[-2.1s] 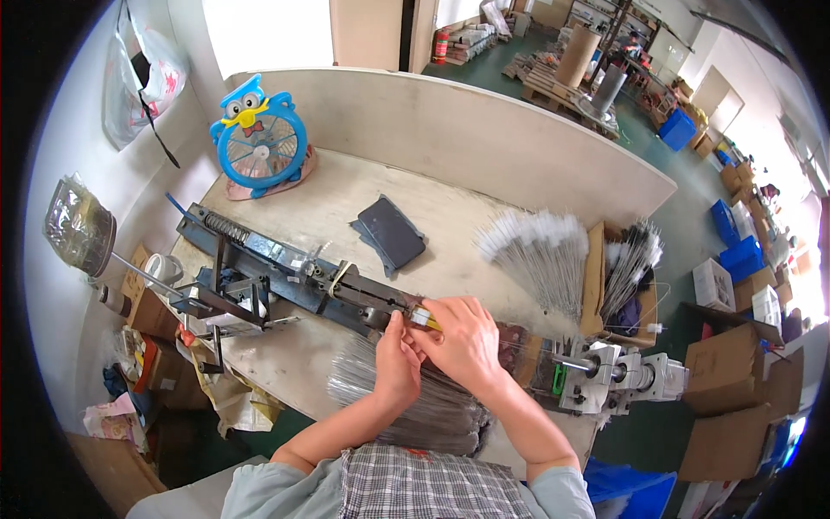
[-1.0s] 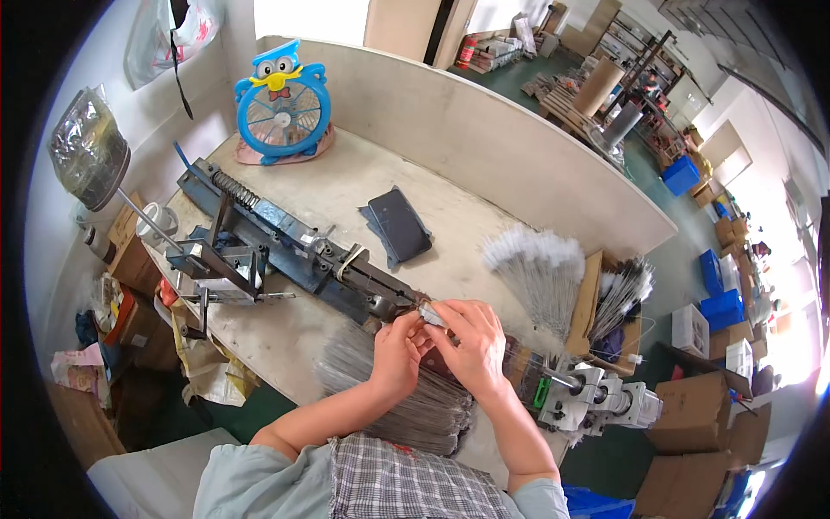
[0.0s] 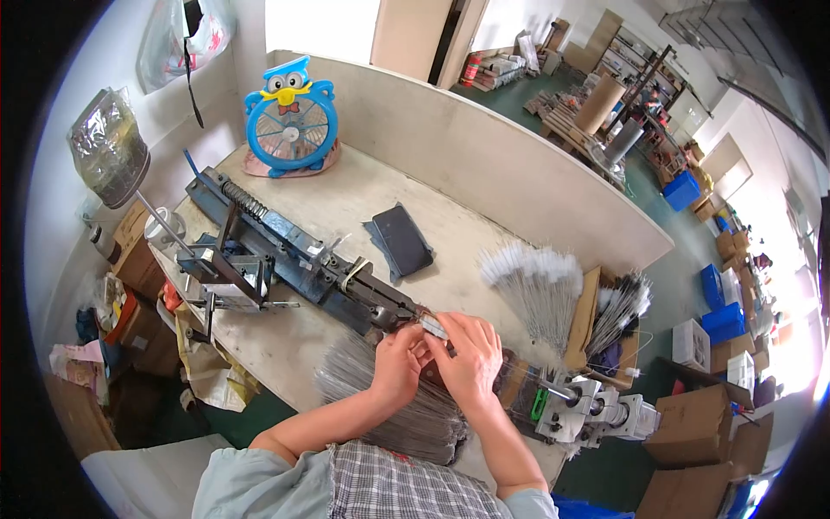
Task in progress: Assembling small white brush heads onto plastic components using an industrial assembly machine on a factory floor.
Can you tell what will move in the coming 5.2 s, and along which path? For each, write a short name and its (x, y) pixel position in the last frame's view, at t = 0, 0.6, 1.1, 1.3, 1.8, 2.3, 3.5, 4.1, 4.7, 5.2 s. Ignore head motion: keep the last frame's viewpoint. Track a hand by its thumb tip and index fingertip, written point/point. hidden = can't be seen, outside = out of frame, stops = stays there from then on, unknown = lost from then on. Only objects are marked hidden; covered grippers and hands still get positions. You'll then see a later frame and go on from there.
white-wrapped clamp lever: hidden hidden hidden hidden (386, 328) (386, 328) (415, 351) (365, 321) stops
thin wire brush stem: hidden hidden hidden hidden hidden hidden (441, 401) (517, 346) (528, 323) (497, 353)
tuft of white bristles: (433, 327) (431, 324) (432, 318) (432, 322) (471, 327) (471, 327) (471, 327) (471, 327) (490, 323) hidden
left hand: (414, 325)/(424, 324) (419, 327)/(423, 323) (420, 326)/(425, 325) (404, 321)/(423, 323) (395, 327)/(417, 329) (196, 315)/(211, 318) (408, 326)/(428, 352) (479, 394)/(488, 383) (514, 355)/(514, 350) (529, 334)/(537, 320)
right hand: (435, 337)/(443, 316) (438, 339)/(442, 325) (436, 337)/(442, 323) (453, 342)/(458, 330) (456, 351)/(460, 343) (466, 409)/(467, 404) (488, 410)/(484, 400) (561, 365)/(561, 350) (548, 363)/(552, 359) (526, 375)/(524, 370)

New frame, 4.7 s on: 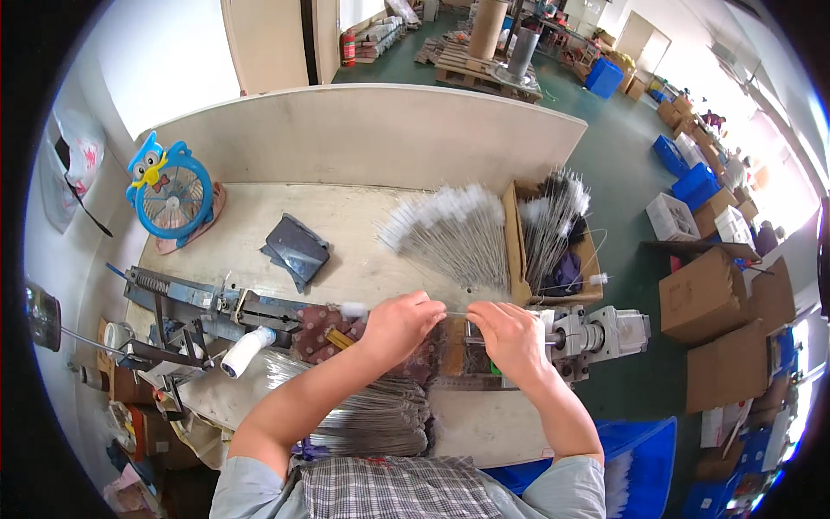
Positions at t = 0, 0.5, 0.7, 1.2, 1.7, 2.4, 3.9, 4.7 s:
white-wrapped clamp lever: (245, 352) (245, 352) (245, 352) (251, 358) (321, 364) (314, 362) hidden hidden
small yellow slotted block: (340, 339) (340, 339) (340, 339) (340, 339) (340, 339) (341, 353) (372, 335) (336, 331)
thin wire brush stem: (421, 285) (405, 329) (393, 327) (298, 328) (390, 334) (355, 333) (355, 333) hidden
left hand: (439, 319)/(438, 314) (456, 288)/(459, 270) (391, 349)/(395, 335) (257, 352)/(287, 358) (330, 354)/(327, 365) (241, 353)/(250, 353) (331, 336)/(340, 336) (307, 326)/(338, 332)
right hand: (474, 317)/(476, 311) (456, 339)/(453, 333) (425, 337)/(426, 328) (315, 330)/(317, 326) (325, 327)/(323, 321) (350, 360)/(355, 351) (392, 337)/(393, 328) (343, 327)/(344, 318)

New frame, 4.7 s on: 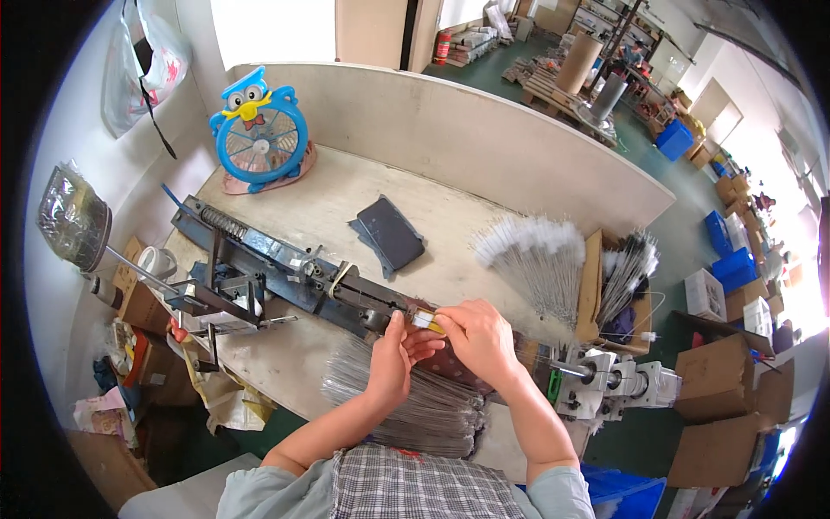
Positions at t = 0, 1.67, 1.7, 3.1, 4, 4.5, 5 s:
white-wrapped clamp lever: (401, 354) (401, 354) (401, 354) (401, 354) (401, 354) (401, 354) (365, 343)
tuft of white bristles: (423, 319) (427, 321) (428, 321) (430, 326) (439, 329) stops
black cutter crank handle: (207, 366) (207, 366) (207, 366) (207, 366) (180, 346) (211, 368) (211, 368)
left hand: (400, 313)/(428, 326) (417, 325)/(422, 318) (416, 324)/(422, 319) (381, 319)/(423, 320) (182, 346)/(183, 341) (357, 352)/(357, 336) (357, 316)/(387, 344)
right hand: (440, 323)/(441, 315) (439, 336)/(441, 316) (438, 335)/(440, 315) (459, 350)/(460, 340) (497, 400)/(492, 394) (498, 405)/(487, 393) (531, 395)/(524, 382)

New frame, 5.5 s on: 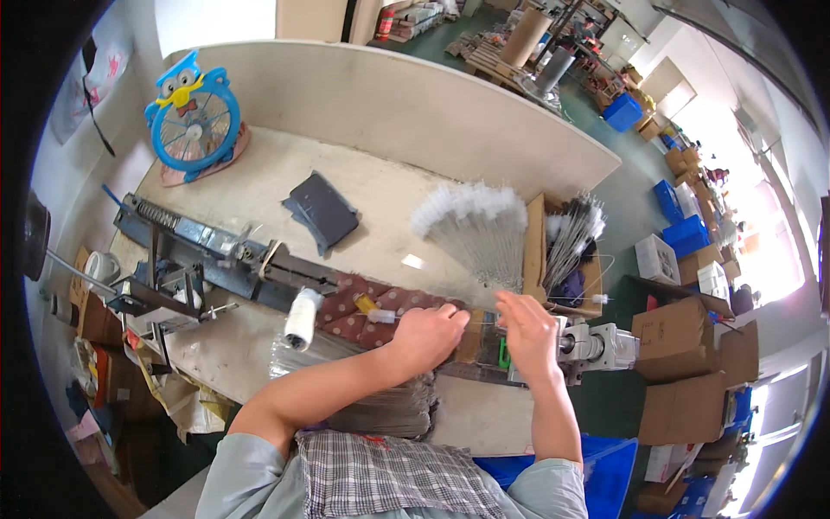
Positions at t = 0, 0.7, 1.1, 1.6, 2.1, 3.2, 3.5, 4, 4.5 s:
white-wrapped clamp lever: (301, 319) (301, 319) (301, 319) (301, 319) (301, 319) (349, 330) (344, 335) (334, 330) (334, 330)
small yellow slotted block: (366, 305) (366, 305) (366, 305) (366, 305) (366, 305) (366, 305) (366, 305) (380, 324) (379, 325)
thin wire brush stem: (431, 322) (435, 286) (420, 295) (423, 293) (421, 260) hidden hidden hidden hidden
thin wire brush stem: (460, 280) (470, 248) (459, 257) (475, 229) (437, 303) (347, 281) (398, 306) (412, 305) (412, 305)
tuft of white bristles: (381, 317) (387, 261) (370, 286) (374, 286) (387, 230) hidden hidden hidden hidden
left hand: (460, 325)/(458, 322) (476, 318)/(469, 317) (471, 307)/(465, 305) (481, 300)/(473, 300) (504, 272)/(519, 258) (357, 331)/(338, 342) (352, 321)/(352, 319) (267, 304)/(269, 309) (220, 315)/(228, 318)
right hand: (505, 316)/(501, 297) (506, 304)/(507, 295) (500, 303)/(500, 296) (498, 298)/(498, 292) (480, 316)/(479, 309) (357, 291)/(359, 288) (395, 324)/(392, 315) (384, 331)/(385, 316) (394, 333)/(386, 319)

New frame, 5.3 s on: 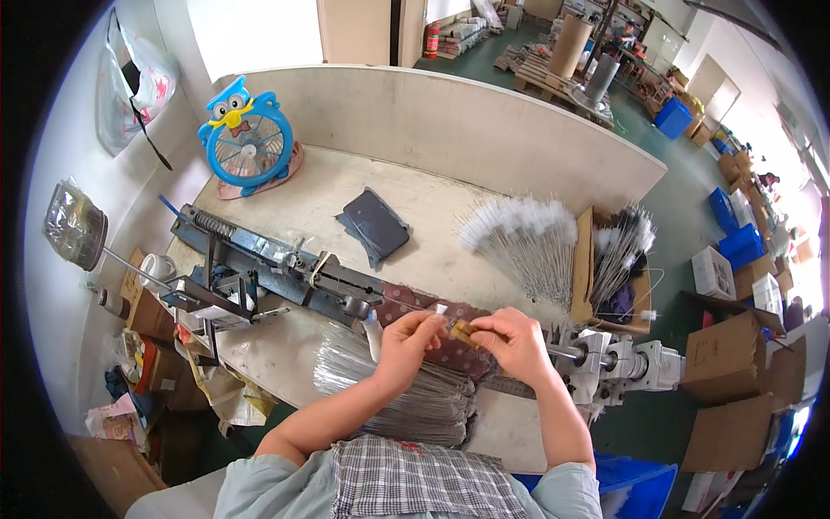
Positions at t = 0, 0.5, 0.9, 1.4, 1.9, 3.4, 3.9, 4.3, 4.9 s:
small yellow slotted block: (463, 332) (415, 298) (417, 308) hidden hidden hidden hidden hidden (414, 321)
tuft of white bristles: (440, 310) (393, 300) (388, 300) (392, 299) (383, 302) (389, 305) (394, 303) (392, 303) (412, 306)
left hand: (435, 319)/(444, 321) (401, 309)/(411, 315) (381, 300)/(413, 308) (392, 310)/(399, 312) (400, 311)/(402, 310) (392, 308)/(400, 307) (401, 311)/(407, 304) (381, 303)/(405, 300) (396, 326)/(398, 317)
right hand: (476, 336)/(476, 324) (420, 302)/(422, 296) (419, 304)/(424, 295) (411, 317)/(409, 300) (416, 319)/(413, 304) (412, 315)/(413, 300) (422, 317)/(424, 304) (435, 322)/(439, 303) (454, 336)/(456, 323)

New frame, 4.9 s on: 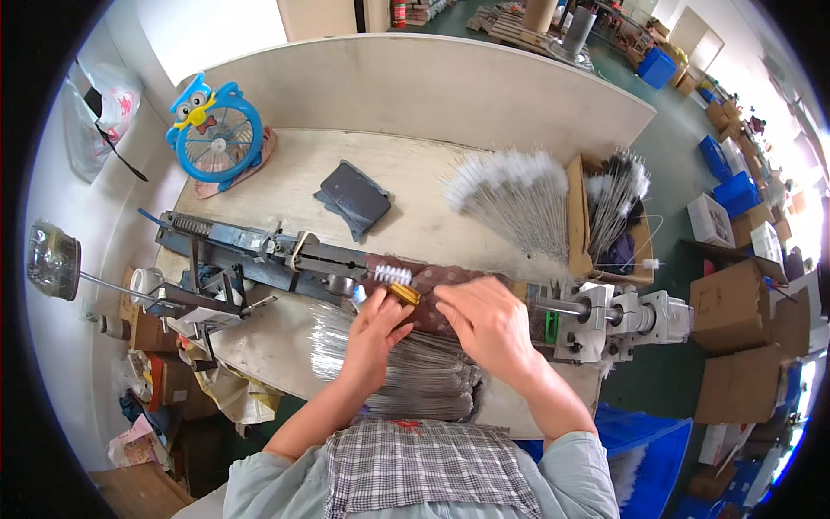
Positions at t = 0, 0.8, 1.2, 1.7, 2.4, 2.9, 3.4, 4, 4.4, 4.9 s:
white-wrapped clamp lever: (359, 298) (359, 298) (372, 316) (303, 301) (310, 302) (310, 302) (310, 302) (353, 312) (371, 317) (368, 307)
thin wire brush stem: (447, 287) (447, 287) (447, 287) (447, 287) (468, 297) (493, 275) hidden hidden hidden hidden
thin wire brush stem: hidden hidden hidden (457, 353) (504, 251) (475, 291) (425, 281) (387, 272) (403, 276) (475, 289)
tuft of white bristles: (393, 274) (393, 274) (393, 274) (393, 274) (417, 297) (450, 282) hidden hidden hidden hidden
left hand: (386, 301)/(389, 290) (200, 351)/(210, 347) (371, 316)/(374, 306) (304, 304)/(347, 328) (516, 303)/(519, 290) (511, 265)/(516, 253) (369, 330)/(371, 321) (348, 285)/(375, 304) (383, 305)/(381, 311) (387, 321)/(375, 311)
right hand: (446, 305)/(446, 291) (472, 352)/(474, 349) (484, 356)/(475, 345) (517, 344)/(510, 337) (546, 285)/(544, 271) (528, 297)/(526, 294) (493, 301)/(494, 293) (385, 279)/(390, 278) (405, 278)/(406, 272) (407, 301)/(403, 273)

